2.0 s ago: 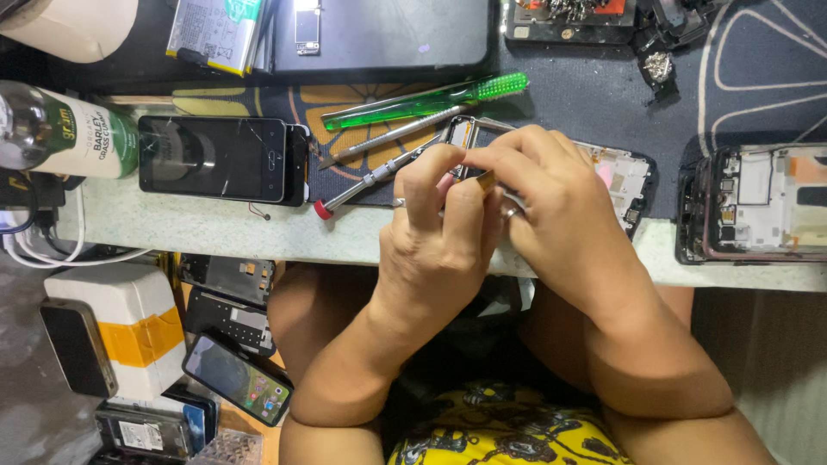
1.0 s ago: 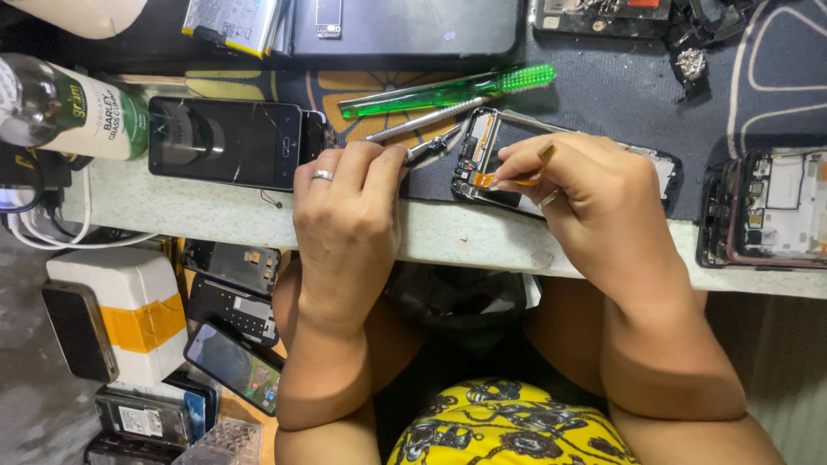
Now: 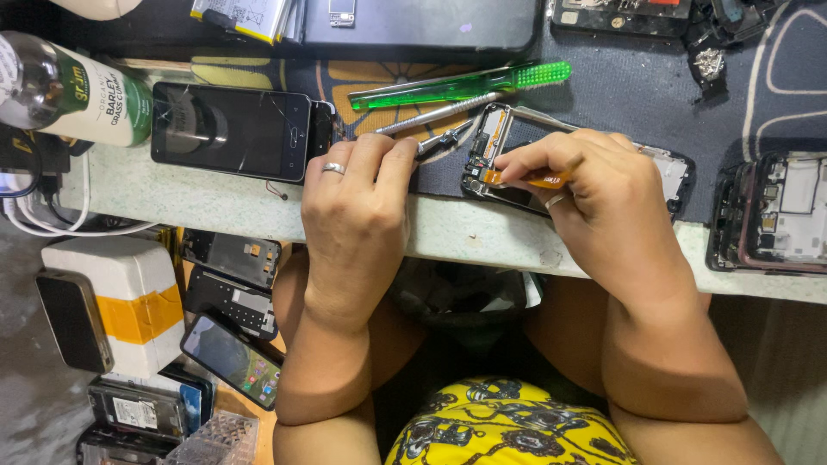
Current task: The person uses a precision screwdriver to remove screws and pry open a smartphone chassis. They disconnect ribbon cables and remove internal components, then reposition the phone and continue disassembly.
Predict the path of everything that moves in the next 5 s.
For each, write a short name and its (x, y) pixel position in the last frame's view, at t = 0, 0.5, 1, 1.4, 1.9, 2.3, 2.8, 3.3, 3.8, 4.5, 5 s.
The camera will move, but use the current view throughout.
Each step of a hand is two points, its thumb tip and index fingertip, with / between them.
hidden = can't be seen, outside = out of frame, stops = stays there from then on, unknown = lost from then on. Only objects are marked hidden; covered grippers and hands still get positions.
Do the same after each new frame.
silver precision knife: (430, 116) (430, 116) (433, 116) (403, 104) (419, 251) (424, 251) (447, 255) (459, 240) (453, 243) (432, 257) (437, 252)
left hand: (400, 170)/(410, 136) (413, 169)/(408, 140) (398, 136)/(411, 108) (353, 133)/(361, 115) (446, 217)/(445, 208) (447, 231)/(446, 218) (462, 236)/(460, 224) (471, 241)/(469, 226) (466, 244)/(472, 229) (450, 239)/(452, 227) (454, 235)/(460, 226)
right hand: (520, 177)/(513, 169) (521, 182)/(517, 168) (528, 185)/(520, 170) (523, 188)/(522, 168) (534, 188)/(522, 170) (525, 184)/(520, 169) (531, 189)/(521, 172) (523, 189)/(521, 172) (520, 195)/(500, 151) (531, 202)/(493, 160) (533, 188)/(498, 163)

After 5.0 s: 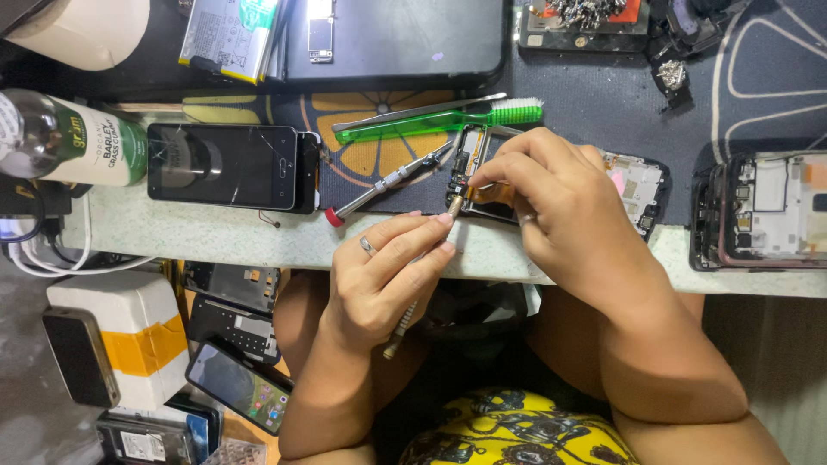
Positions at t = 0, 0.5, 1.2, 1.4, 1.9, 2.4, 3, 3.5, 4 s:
silver precision knife: (424, 269) (424, 279) (422, 280) (421, 273) (419, 268) (416, 267) (386, 261) (362, 261) (364, 252)
small circuit board with orange ribbon cable: (483, 192) (470, 198) (472, 200) (479, 196) (469, 182) (475, 194) (477, 186) (474, 189) (481, 187)
left hand: (442, 250)/(445, 241) (448, 249)/(447, 249) (443, 253)/(444, 245) (442, 252)/(439, 245) (441, 247)/(438, 239) (437, 245)/(437, 236) (410, 231)/(399, 226) (405, 234)/(385, 227) (412, 233)/(377, 225)
right hand: (518, 200)/(481, 178) (490, 183)/(485, 174) (504, 187)/(492, 178) (510, 191)/(494, 177) (498, 190)/(496, 179) (503, 209)/(510, 195) (503, 199)/(509, 159) (511, 194)/(498, 181) (511, 183)/(503, 172)

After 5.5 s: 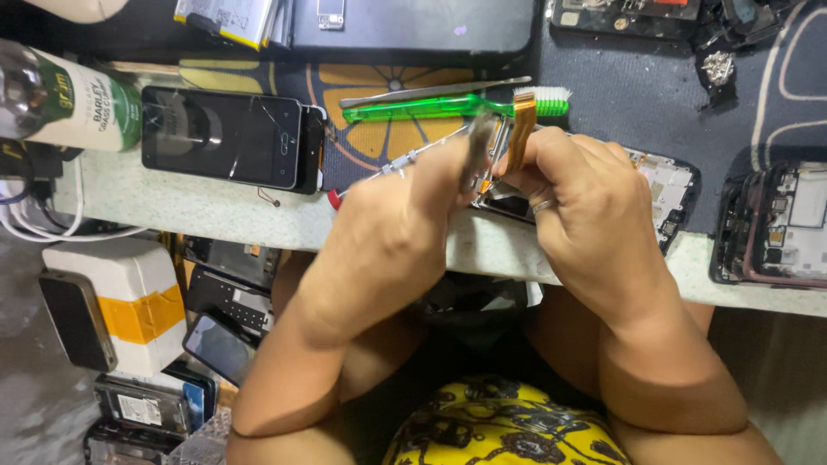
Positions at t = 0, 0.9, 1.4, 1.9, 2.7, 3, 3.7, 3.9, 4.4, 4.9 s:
silver precision knife: (476, 152) (435, 288) (453, 283) (487, 311) (440, 298) (436, 296) (444, 301) (443, 304) (458, 299) (473, 302)
left hand: (449, 187)/(462, 151) (457, 248)/(444, 250) (466, 262)/(451, 274) (485, 277)/(471, 269) (455, 264)/(453, 247) (455, 265)/(452, 249) (461, 239)/(449, 245) (463, 233)/(451, 244) (470, 226)/(458, 237) (473, 225)/(461, 239)
right hand: (523, 178)/(519, 161) (517, 179)/(519, 169) (523, 178)/(526, 171) (522, 178)/(521, 171) (520, 188)/(519, 173) (509, 189)/(509, 182) (524, 185)/(512, 180) (511, 189)/(516, 186) stops

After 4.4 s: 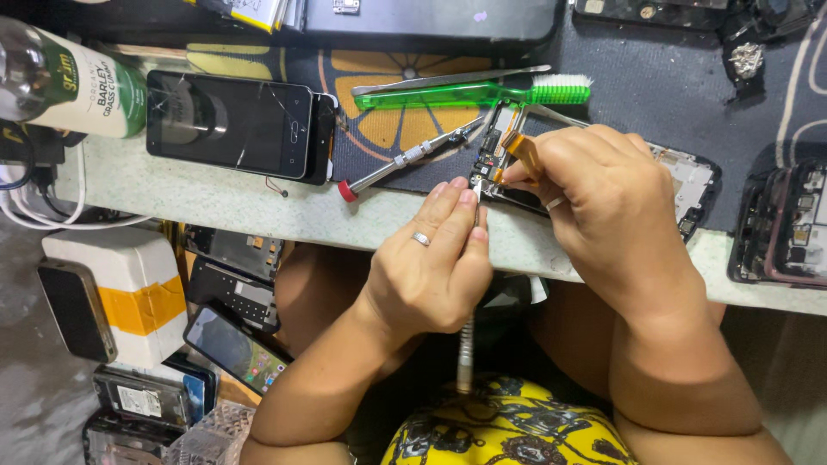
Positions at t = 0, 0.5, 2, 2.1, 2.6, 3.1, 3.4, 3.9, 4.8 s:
silver precision knife: (470, 291) (485, 294) (482, 286) (478, 288) (478, 286) (472, 273) (458, 281) (435, 102) (472, 90)
small circuit board with orange ribbon cable: (501, 173) (503, 171) (505, 181) (510, 183) (506, 183) (507, 176) (509, 174) (561, 140) (593, 135)
opened smartphone chassis with pink patches: (594, 169) (598, 167) (593, 175) (597, 176) (593, 179) (595, 176) (595, 176) (581, 178) (608, 189)
left hand: (484, 216)/(472, 227) (487, 215)/(474, 228) (488, 234)/(480, 228) (492, 238)/(484, 237) (492, 231)/(476, 238) (477, 224)/(472, 216) (474, 231)/(466, 220) (426, 125)/(395, 102) (472, 114)/(474, 98)
right hand: (532, 181)/(535, 170) (533, 179)/(533, 171) (539, 186)/(511, 156) (530, 181)/(510, 154) (526, 179)/(508, 156) (554, 179)/(526, 169) (553, 175)/(525, 162) (583, 140)/(579, 140) (637, 132)/(625, 146)

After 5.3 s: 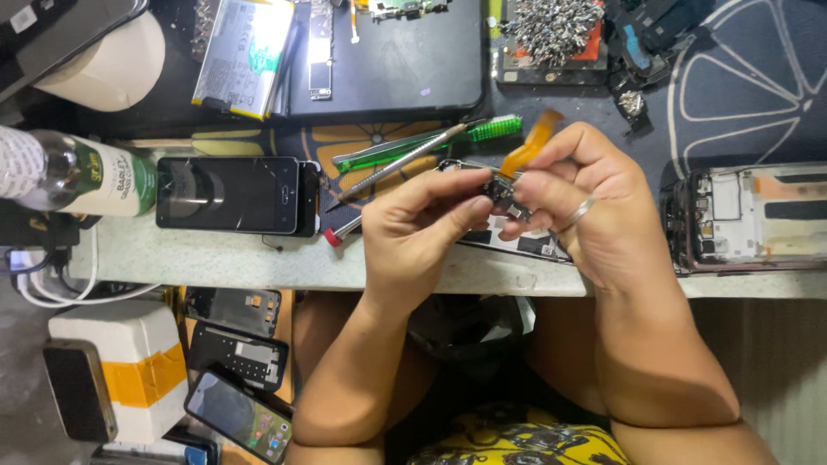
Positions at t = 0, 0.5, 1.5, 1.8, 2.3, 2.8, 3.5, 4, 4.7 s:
small circuit board with orange ribbon cable: (507, 183) (502, 185) (494, 185) (494, 184) (489, 178) (484, 180) (486, 198) (486, 200) (492, 217)
left hand: (480, 202)/(481, 173) (477, 205)/(481, 183) (475, 197)/(476, 183) (476, 197)/(475, 182) (464, 202)/(463, 178) (467, 204)/(443, 160) (466, 212)/(462, 182) (465, 205)/(464, 182) (481, 221)/(484, 190)
right hand: (533, 178)/(536, 166) (528, 176)/(542, 153) (535, 168)/(531, 156) (532, 169)/(528, 157) (519, 185)/(524, 169) (516, 193)/(523, 162) (517, 197)/(509, 173) (509, 200)/(510, 147) (508, 204)/(510, 173)

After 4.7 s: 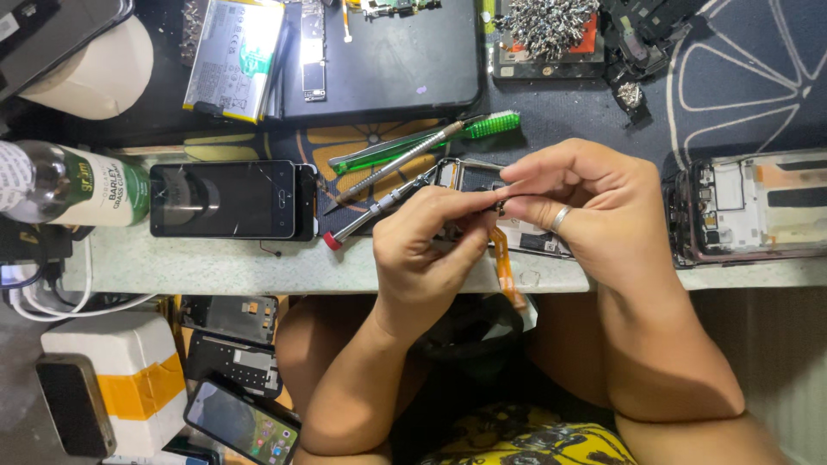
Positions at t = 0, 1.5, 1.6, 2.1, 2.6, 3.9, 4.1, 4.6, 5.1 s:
small circuit board with orange ribbon cable: (498, 217) outside outside outside hidden hidden hidden hidden outside
left hand: (487, 221)/(490, 190) outside outside outside (411, 168)/(396, 165) (437, 246)/(454, 224) (434, 245)/(456, 216) stops
right hand: (513, 204)/(515, 172) (580, 168)/(549, 164) (580, 167)/(551, 166) (601, 153)/(564, 170) (819, 141)/(684, 218) outside/(738, 206) (810, 150)/(729, 191) outside/(802, 148) (703, 147)/(692, 150)

